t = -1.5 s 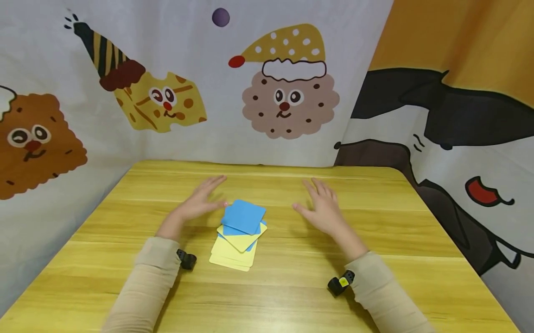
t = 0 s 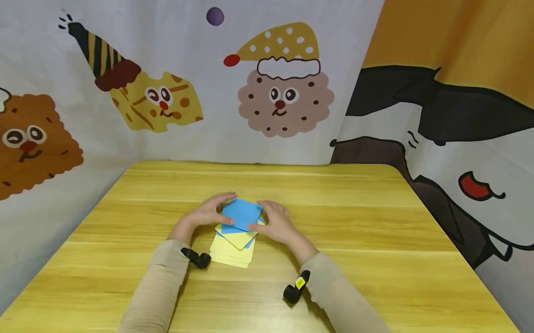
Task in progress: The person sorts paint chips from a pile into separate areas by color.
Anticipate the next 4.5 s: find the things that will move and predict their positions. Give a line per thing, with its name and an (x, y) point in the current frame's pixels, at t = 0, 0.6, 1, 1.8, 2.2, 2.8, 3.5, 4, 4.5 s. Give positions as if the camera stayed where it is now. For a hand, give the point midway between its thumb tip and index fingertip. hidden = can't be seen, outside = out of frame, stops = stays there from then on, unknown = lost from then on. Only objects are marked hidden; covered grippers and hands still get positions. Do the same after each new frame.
blue square paint chip: (242, 215) (241, 215) (241, 215) (243, 212) (248, 210) (266, 213) (293, 210) (301, 207) (303, 206)
left hand: (237, 208) (238, 213) (237, 214) (239, 212) (245, 210) (261, 212) (288, 210) (296, 206) (299, 207)
right hand: (254, 214) (250, 218) (251, 218) (253, 215) (260, 213) (278, 215) (305, 213) (312, 209) (314, 208)

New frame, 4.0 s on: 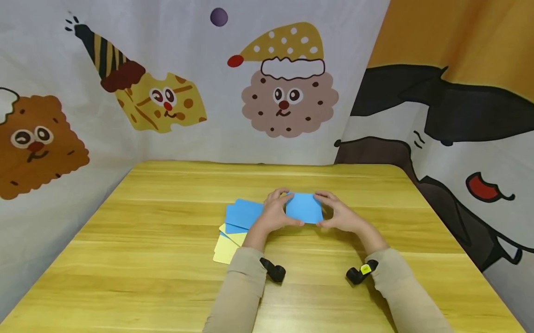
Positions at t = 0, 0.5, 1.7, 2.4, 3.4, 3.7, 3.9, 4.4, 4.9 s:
left hand: (300, 207) (303, 207) (303, 207) (290, 204) (243, 206) (241, 206) (240, 207) (240, 210) (241, 213)
right hand: (316, 210) (318, 209) (318, 209) (310, 211) (275, 214) (266, 214) (262, 214) (259, 217) (257, 217)

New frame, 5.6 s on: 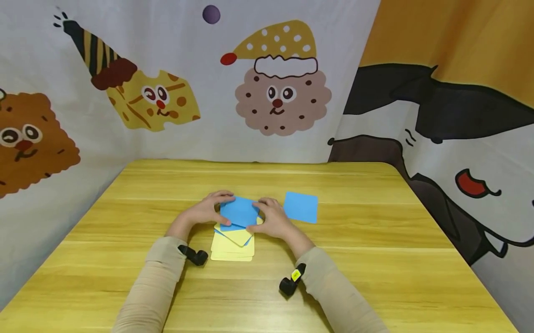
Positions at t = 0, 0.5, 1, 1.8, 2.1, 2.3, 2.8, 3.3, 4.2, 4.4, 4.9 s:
blue square paint chip: (239, 212) (242, 211) (251, 211) (281, 210) (292, 208) (296, 206) (301, 205) stops
right hand: (250, 215) (252, 214) (264, 214) (293, 212) (304, 210) (308, 210) (313, 208) (314, 209) (313, 208) (312, 208) (308, 207)

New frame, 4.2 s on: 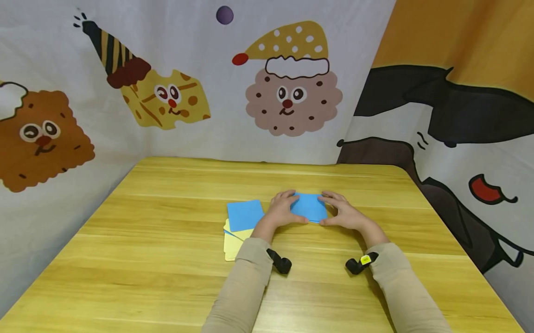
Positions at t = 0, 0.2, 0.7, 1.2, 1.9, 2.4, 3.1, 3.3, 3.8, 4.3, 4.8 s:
left hand: (306, 207) (306, 206) (301, 204) (296, 205) (271, 209) (250, 212) (237, 215) stops
right hand: (321, 210) (320, 209) (316, 209) (308, 209) (286, 214) (268, 213) (257, 214) (257, 214) unknown

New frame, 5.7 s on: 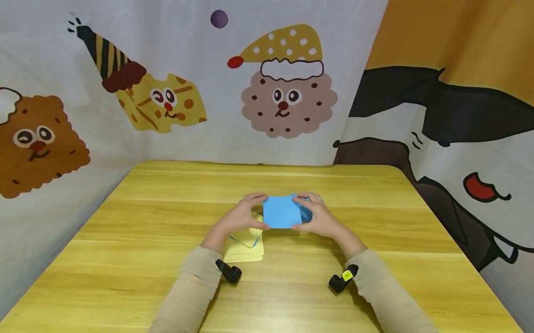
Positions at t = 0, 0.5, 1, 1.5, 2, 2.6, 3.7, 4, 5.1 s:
blue square paint chip: (282, 212) (299, 211) (307, 208) stops
left hand: (270, 213) (288, 211) (297, 208) (298, 208) (298, 208) (300, 206) (267, 211) (252, 212) (242, 218)
right hand: (293, 213) (310, 213) (318, 210) (319, 209) (318, 209) (319, 207) (297, 216) (289, 217) (257, 229)

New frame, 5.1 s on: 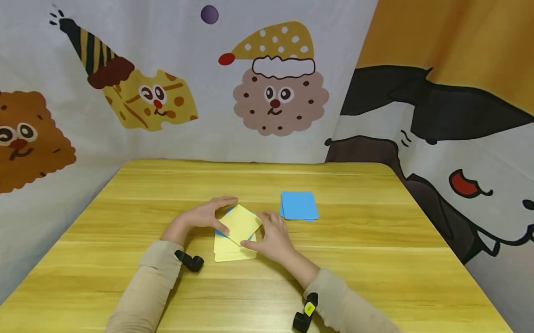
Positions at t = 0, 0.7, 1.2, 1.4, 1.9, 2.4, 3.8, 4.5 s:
yellow square paint chip: (239, 225) (239, 223) (238, 222) (239, 222) (239, 222) (241, 224) (265, 233) (280, 243)
left hand: (235, 216) (236, 222) (237, 223) (238, 223) (239, 223) (240, 224) (259, 232) (272, 243)
right hand: (249, 228) (249, 231) (247, 229) (247, 229) (247, 229) (248, 230) (275, 237) (293, 246)

